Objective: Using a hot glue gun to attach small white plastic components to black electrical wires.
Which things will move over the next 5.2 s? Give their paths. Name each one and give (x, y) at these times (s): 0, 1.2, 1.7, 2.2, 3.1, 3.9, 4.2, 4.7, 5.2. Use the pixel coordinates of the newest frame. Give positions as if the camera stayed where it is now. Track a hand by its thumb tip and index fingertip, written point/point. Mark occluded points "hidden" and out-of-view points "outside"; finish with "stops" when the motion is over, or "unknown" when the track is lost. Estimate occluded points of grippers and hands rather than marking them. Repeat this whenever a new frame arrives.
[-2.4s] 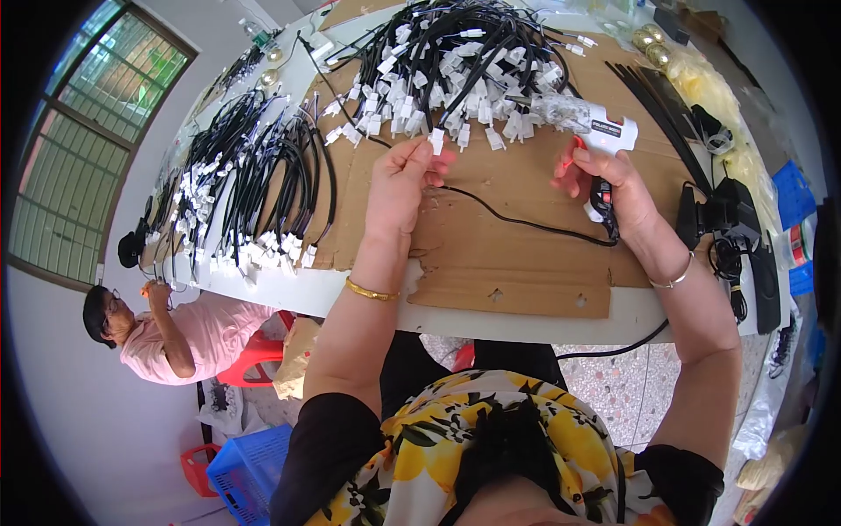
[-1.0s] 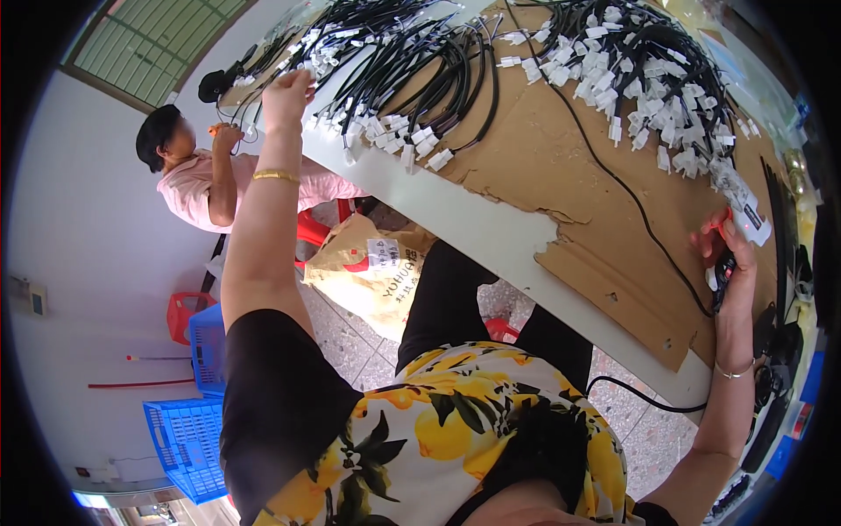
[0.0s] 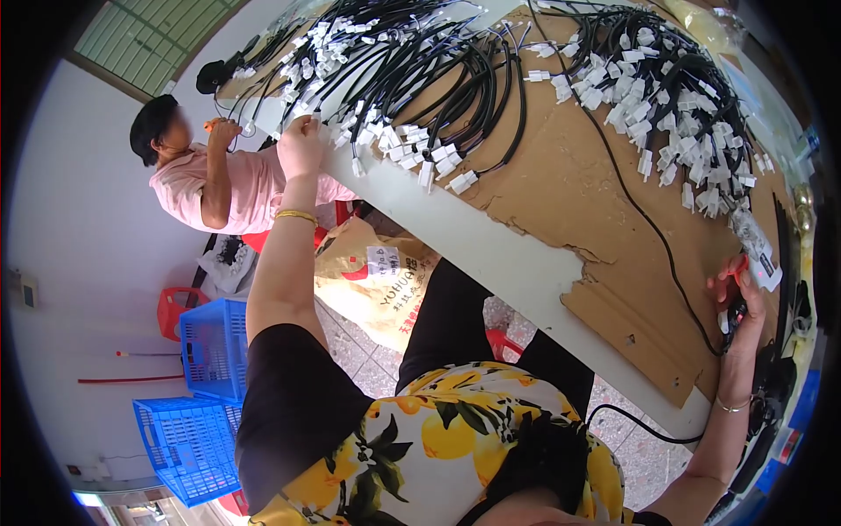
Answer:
black cable with white connector: (352, 75) (348, 87) (344, 84) (350, 75) (354, 56) (554, 126) (542, 128) (541, 128) (552, 125)
left hand: (313, 120)/(310, 117) (309, 136)/(306, 137) (307, 132)/(302, 132) (316, 123)/(313, 122) (285, 77)/(295, 81) (491, 186)/(484, 179) (467, 192)/(464, 183) (447, 188)/(448, 180) (440, 167)/(439, 160)

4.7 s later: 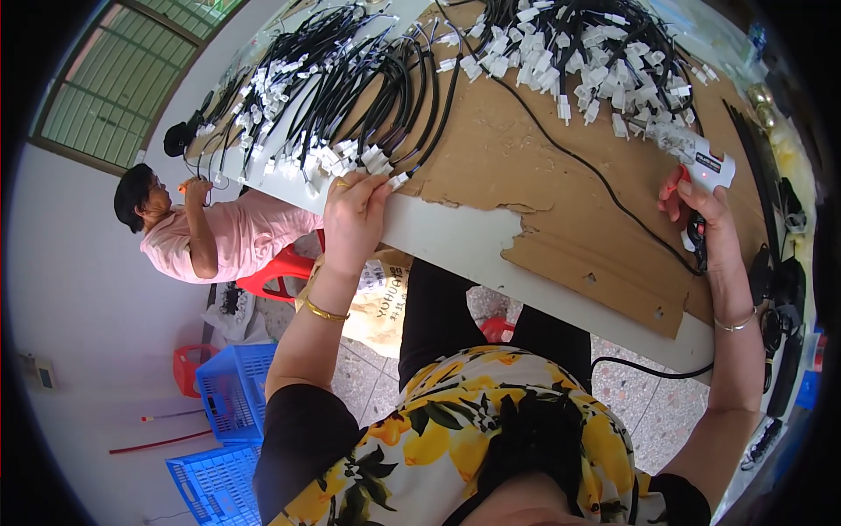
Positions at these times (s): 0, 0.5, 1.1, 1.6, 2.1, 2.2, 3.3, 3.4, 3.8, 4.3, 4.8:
white hot glue gun with red trigger: (702, 162) (699, 160) (698, 164) (699, 170) (706, 169) (714, 163) (702, 158) (704, 164) (706, 190) stops
black cable with white connector: hidden hidden hidden hidden hidden hidden (592, 41) (590, 40) (588, 37) (611, 51) (623, 61)
left hand: (384, 186)/(384, 179) (370, 169)/(368, 163) (445, 34)/(444, 33) (474, 27)/(463, 26) outside outside (588, 121)/(593, 102) (589, 123)/(593, 103) (592, 126)/(595, 95) (597, 139)/(599, 117) (595, 140)/(594, 121)
right hand: (687, 182)/(673, 185) (684, 181)/(671, 182) (682, 184)/(670, 190) (680, 191)/(667, 194) (686, 190)/(674, 191) (696, 176)/(681, 177) (678, 176)/(676, 165) (679, 183)/(677, 169) (673, 212)/(667, 192) stops

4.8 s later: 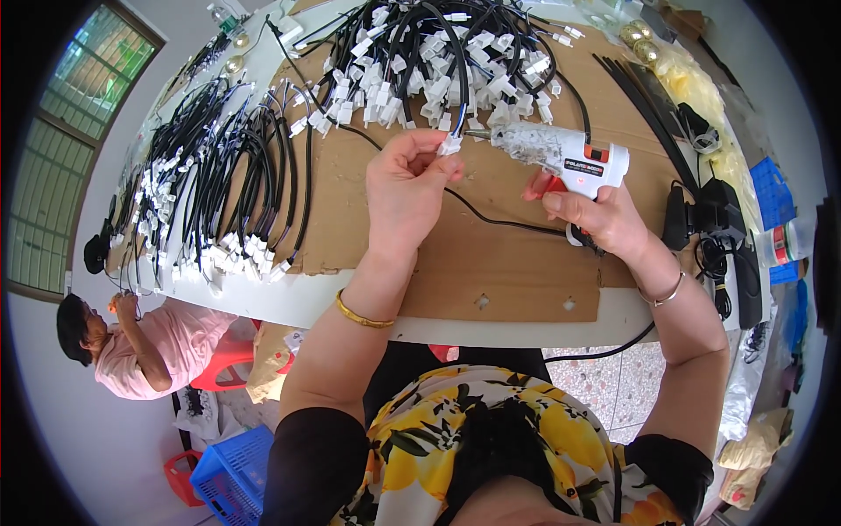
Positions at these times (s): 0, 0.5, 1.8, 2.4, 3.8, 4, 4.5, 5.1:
white hot glue gun with red trigger: (578, 162) (569, 161) (561, 162) (566, 158) (559, 158) (563, 157) (570, 151) (578, 147)
black cable with white connector: (461, 63) (462, 66) (463, 68) (453, 66) (470, 71) (473, 70) (486, 71) (501, 70)

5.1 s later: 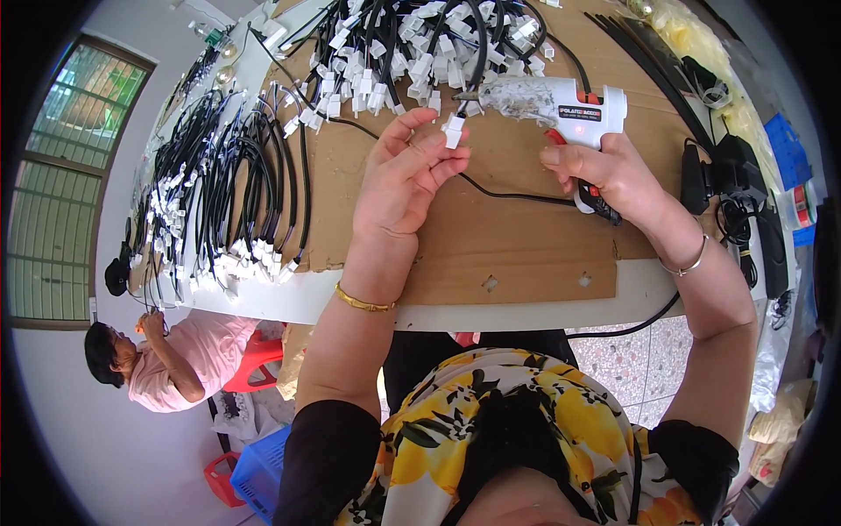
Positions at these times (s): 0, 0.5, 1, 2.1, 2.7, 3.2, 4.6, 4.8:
white hot glue gun with red trigger: (576, 110) (588, 114) (570, 121) (559, 127) (560, 125) stops
left hand: (433, 133)/(431, 116) (451, 140)/(431, 118) (441, 138)/(411, 118) (439, 137)/(416, 126) (437, 136)/(410, 124) (436, 134)/(407, 120) (437, 134)/(414, 122) (439, 134)/(416, 122)
right hand: (553, 158)/(551, 161) (561, 157)/(558, 161) (549, 165)/(549, 160) (542, 174)/(540, 144) (544, 175)/(544, 145) (543, 172)/(540, 139) (546, 168)/(544, 144) (547, 167)/(548, 148)

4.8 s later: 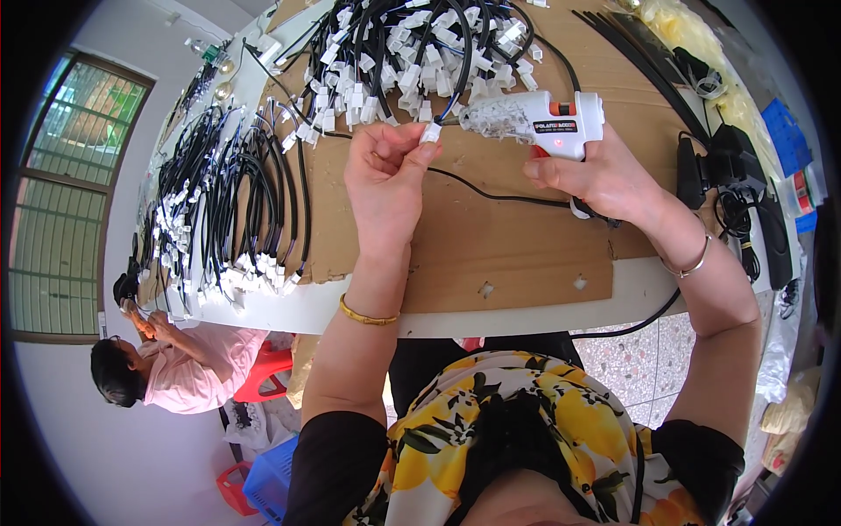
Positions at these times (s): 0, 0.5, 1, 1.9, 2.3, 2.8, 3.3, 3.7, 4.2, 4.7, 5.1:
white hot glue gun with red trigger: (552, 125) (551, 124) (551, 124) (553, 125) (549, 123) (557, 120) (552, 123) (555, 121) (551, 122) (556, 112) (573, 108)
black cable with white connector: (468, 47) (467, 48) (468, 48) (469, 46) (473, 49) (467, 43) (465, 44) (456, 42) (459, 44) (456, 45) (447, 32)
left hand: (428, 144)/(405, 134) (428, 144)/(405, 134) (430, 146)/(407, 135) (429, 147)/(405, 135) (434, 148)/(408, 138) (423, 143)/(405, 131) (421, 142)/(410, 132) (416, 143)/(407, 133) (413, 147)/(410, 135) (406, 147)/(406, 132) (405, 141)/(379, 133)
right hand: (535, 172)/(535, 152) (537, 171)/(542, 151) (534, 169)/(541, 152) (538, 170)/(539, 151) (537, 169)/(542, 151) (535, 166)/(543, 154) (535, 169)/(540, 155) (536, 166)/(542, 154) (539, 169)/(540, 152) (537, 156)/(540, 147) (549, 156)/(540, 151)

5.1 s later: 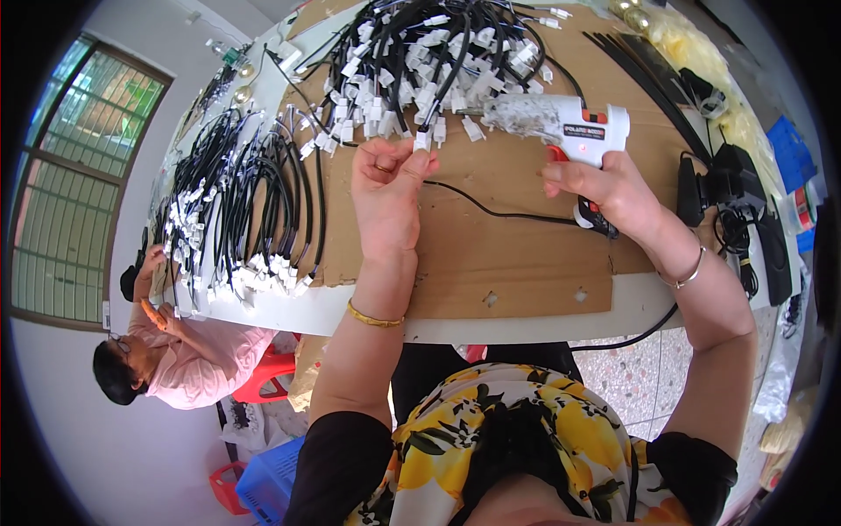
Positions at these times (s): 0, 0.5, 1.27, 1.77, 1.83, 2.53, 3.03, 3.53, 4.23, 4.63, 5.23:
white hot glue gun with red trigger: (578, 129) (573, 137) (555, 146) (568, 136) (570, 132) (584, 108) (580, 110) (577, 114) (578, 111) (576, 116) (565, 120)
black cable with white connector: (464, 53) (473, 54) (482, 65) (473, 60) (463, 55) hidden hidden (332, 197) (325, 210) (324, 215) hidden
left hand: (421, 154)/(396, 145) (428, 157)/(395, 149) (440, 163)/(414, 154) (426, 154)/(401, 149) (417, 150)/(398, 148) unknown
right hand: (554, 174)/(547, 169) (548, 182)/(545, 170) (538, 190)/(541, 168) (549, 181)/(542, 156) (550, 177)/(542, 157) (566, 142)/(553, 141) (565, 138)/(551, 141) (563, 141)/(556, 149) (568, 148)/(556, 147) (562, 147)/(554, 147) (552, 155)/(546, 152)

